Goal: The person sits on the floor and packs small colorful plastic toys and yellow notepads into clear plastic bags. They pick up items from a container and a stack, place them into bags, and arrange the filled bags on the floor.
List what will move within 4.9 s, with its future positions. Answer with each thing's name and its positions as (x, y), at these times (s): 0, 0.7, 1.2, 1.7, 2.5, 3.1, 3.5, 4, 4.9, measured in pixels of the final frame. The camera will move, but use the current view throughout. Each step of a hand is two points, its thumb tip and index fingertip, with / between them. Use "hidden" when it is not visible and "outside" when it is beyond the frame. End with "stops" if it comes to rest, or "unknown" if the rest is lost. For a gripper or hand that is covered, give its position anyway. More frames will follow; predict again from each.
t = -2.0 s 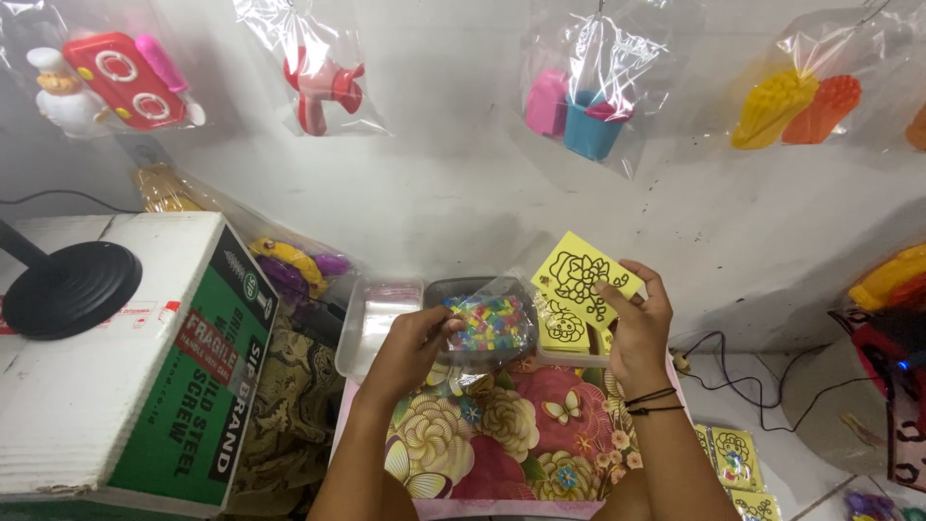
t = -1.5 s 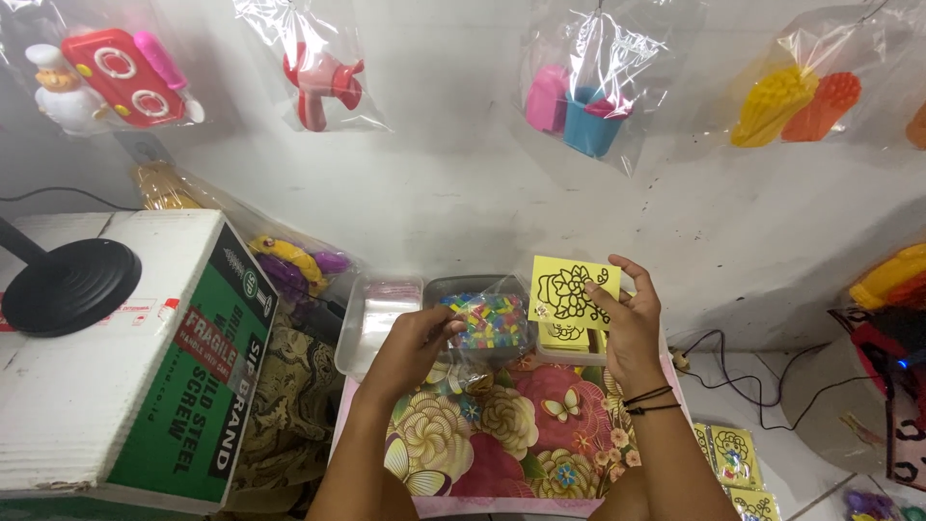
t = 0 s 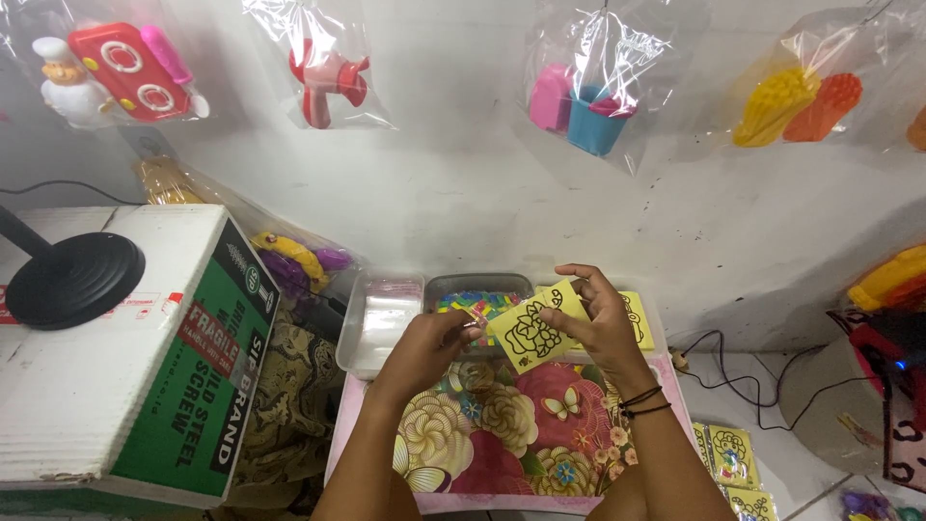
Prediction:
yellow notepad with flower drawing: (538, 326) (530, 326) (525, 325) (513, 329) (495, 351) (491, 328) (487, 322) (478, 323) (462, 326)
clear plastic bag: (467, 357) (467, 367) (468, 368) (469, 363) (489, 356) (496, 328) (498, 321) (490, 320) (479, 325)
left hand: (473, 334)/(473, 335) (472, 333)/(477, 338) (474, 342)/(479, 339) (473, 343)/(473, 340) (481, 340)/(478, 340) (469, 320)/(468, 304) (467, 326)/(466, 305) (462, 333)/(450, 301) (444, 325)/(439, 301)
right hand: (538, 318)/(553, 269) (546, 307)/(555, 279) (548, 303)/(558, 288) (549, 304)/(547, 294) (531, 328)/(525, 314) (537, 325)/(534, 297) (535, 317)/(532, 292) (528, 311)/(516, 296) (541, 304)/(525, 313)

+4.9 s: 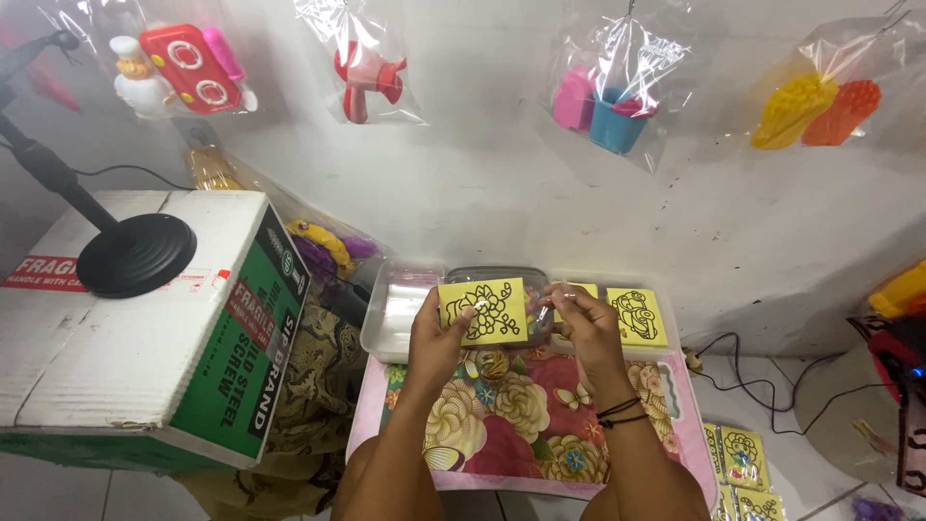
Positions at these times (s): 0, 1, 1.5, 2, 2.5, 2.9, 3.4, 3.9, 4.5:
yellow notepad with flower drawing: (483, 311) (436, 290) (441, 293) (446, 302) (448, 305) (456, 309) (467, 311) (468, 311) (482, 330)
clear plastic bag: (499, 311) (450, 279) (455, 286) (466, 300) (469, 302) (476, 308) (486, 311) (485, 310) (501, 328)
bunch of small colorful plastic toys: hidden hidden (531, 288) (533, 285) (536, 282) (528, 292) (505, 298) (490, 298) (484, 312)
left hand: (466, 310)/(462, 288) (415, 290)/(409, 281) (421, 293)/(412, 282) (425, 298)/(417, 284) (427, 298)/(420, 284) (434, 300)/(427, 285) (453, 301)/(450, 288) (449, 300)/(452, 292) (471, 316)/(471, 316)
right hand: (558, 292)/(544, 301) (503, 325)/(522, 323) (525, 294)/(531, 288) (540, 287)/(543, 271) (547, 283)/(546, 267) (528, 295)/(528, 275) (515, 300)/(523, 272) (503, 307)/(510, 283) (499, 321)/(502, 307)

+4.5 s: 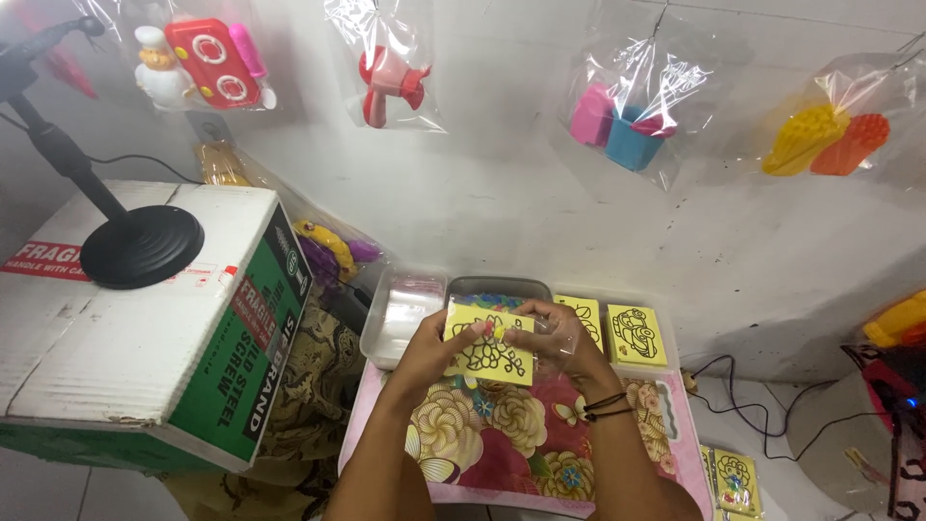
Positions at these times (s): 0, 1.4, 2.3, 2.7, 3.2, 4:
yellow notepad with flower drawing: (489, 343) (481, 331) (455, 313) stops
clear plastic bag: (508, 342) (497, 328) (469, 307) stops
bunch of small colorful plastic toys: (492, 324) (465, 305) (433, 294) stops
left hand: (479, 328)/(478, 327) (472, 318)/(470, 332) (441, 302)/(444, 310) (444, 303)/(446, 311) stops
right hand: (507, 335)/(509, 321) (514, 305)/(512, 321) (488, 405)/(487, 392) (493, 393)/(493, 392) (500, 403)/(499, 392) (533, 344)/(538, 340)

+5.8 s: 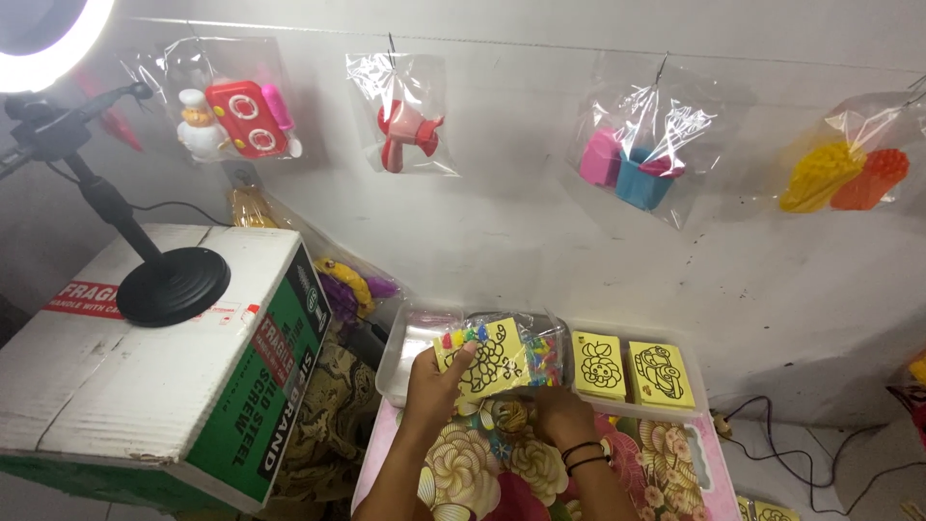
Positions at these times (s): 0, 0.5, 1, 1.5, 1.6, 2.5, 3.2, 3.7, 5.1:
yellow notepad with flower drawing: (482, 359) (482, 359) (484, 359) (483, 359) (483, 359) (483, 362) (512, 382) (512, 385) (504, 373)
clear plastic bag: (498, 353) (498, 354) (500, 355) (499, 354) (498, 355) (500, 359) (528, 380) (526, 382) (521, 370)
bunch of small colorful plastic toys: (463, 337) (463, 337) (465, 336) (464, 336) (464, 335) (463, 338) (493, 356) (494, 359) (483, 350)
left hand: (469, 348)/(473, 360) (471, 349)/(472, 363) (472, 348)/(472, 365) (471, 348)/(470, 365) (471, 348)/(470, 364) (472, 344)/(471, 358) (498, 369)/(497, 373) (512, 392)/(506, 380) (504, 378)/(496, 370)
right hand: (546, 422)/(531, 401) (557, 395)/(565, 404) (552, 439)/(556, 431) (551, 420)/(535, 400) (552, 419)/(541, 403) (574, 357)/(568, 347) (551, 385)/(552, 382) (539, 391)/(539, 383) (548, 370)/(541, 361)

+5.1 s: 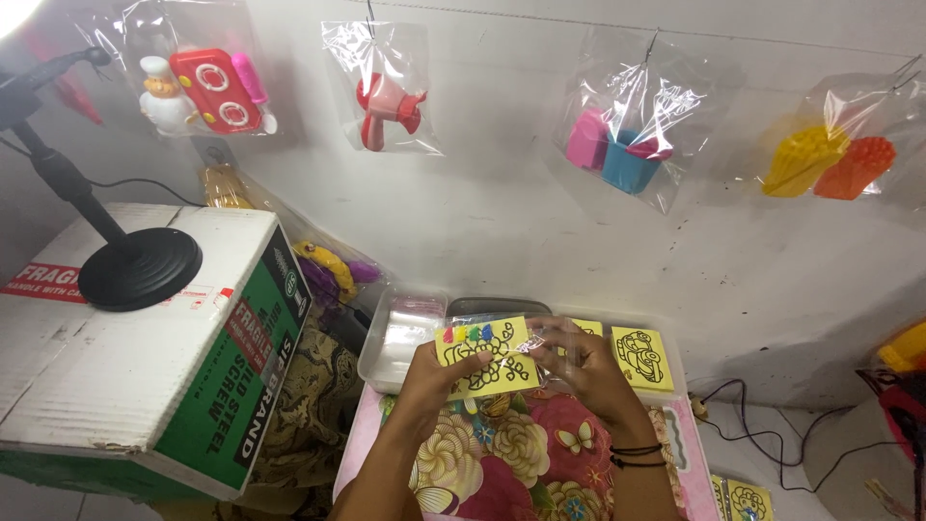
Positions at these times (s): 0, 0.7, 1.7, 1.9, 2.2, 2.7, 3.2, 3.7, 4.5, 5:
yellow notepad with flower drawing: (488, 357) (485, 338) (502, 365) (494, 356) (492, 358) (494, 358) (506, 370) (511, 378) (506, 371) (505, 365)
clear plastic bag: (505, 355) (496, 332) (498, 345) (489, 338) (488, 340) (490, 340) (503, 351) (507, 358) (503, 353) (502, 343)
bunch of small colorful plastic toys: (467, 334) (460, 322) (477, 390) (472, 383) (472, 385) (473, 384) (484, 394) (490, 396) (484, 387) (484, 372)
left hand: (487, 362)/(480, 354) (475, 342)/(475, 346) (493, 360)/(492, 359) (484, 356)/(484, 351) (485, 357)/(484, 351) (487, 358)/(487, 352) (499, 369)/(496, 365) (481, 350)/(490, 348) (488, 353)/(483, 325) (502, 379)/(472, 308)
right hand: (532, 354)/(525, 345) (597, 303)/(540, 293) (532, 347)/(542, 300) (531, 359)/(524, 346) (526, 366)/(523, 363) (530, 366)/(525, 357) (527, 360)/(542, 292) (530, 367)/(539, 295) (533, 359)/(545, 286) (531, 358)/(549, 283)

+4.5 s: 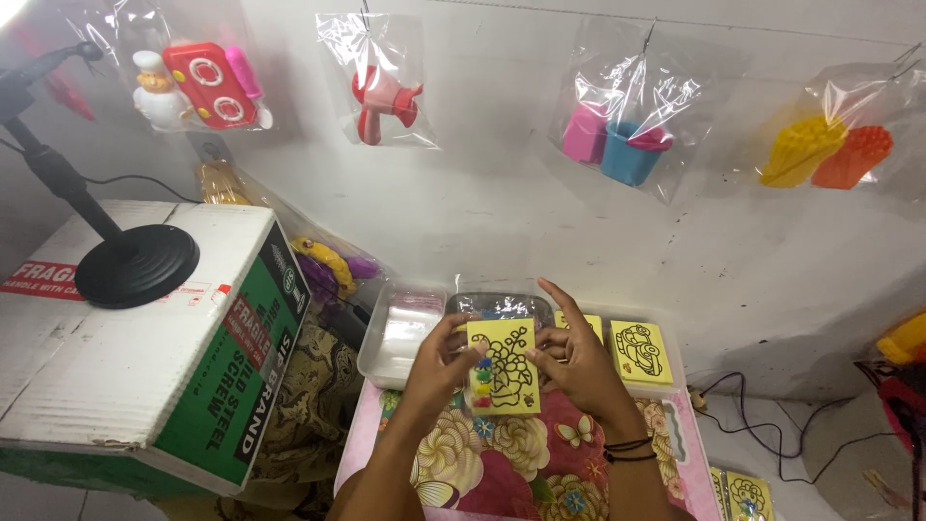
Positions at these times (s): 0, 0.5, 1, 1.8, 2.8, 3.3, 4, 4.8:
yellow notepad with flower drawing: (503, 366) (503, 360) (494, 353) (489, 353) (491, 352) (488, 354) (505, 356) (500, 360)
clear plastic bag: (501, 347) (500, 338) (492, 331) (488, 332) (489, 330) (487, 332) (505, 335) (500, 341)
bunch of small colorful plastic toys: (482, 382) (481, 367) (473, 356) (469, 355) (471, 355) (470, 357) (480, 380) (479, 364)
left hand: (486, 348)/(480, 320) (500, 373)/(469, 303) (494, 360)/(462, 303) (498, 352)/(457, 301) (495, 359)/(461, 302) (496, 356)/(458, 302) (492, 346)/(473, 306) (504, 369)/(469, 301)
right hand: (530, 353)/(542, 280) (528, 352)/(545, 277) (524, 373)/(530, 279) (512, 371)/(513, 283) (510, 370)/(513, 286) (505, 373)/(508, 289) (543, 341)/(556, 273) (535, 343)/(544, 278)

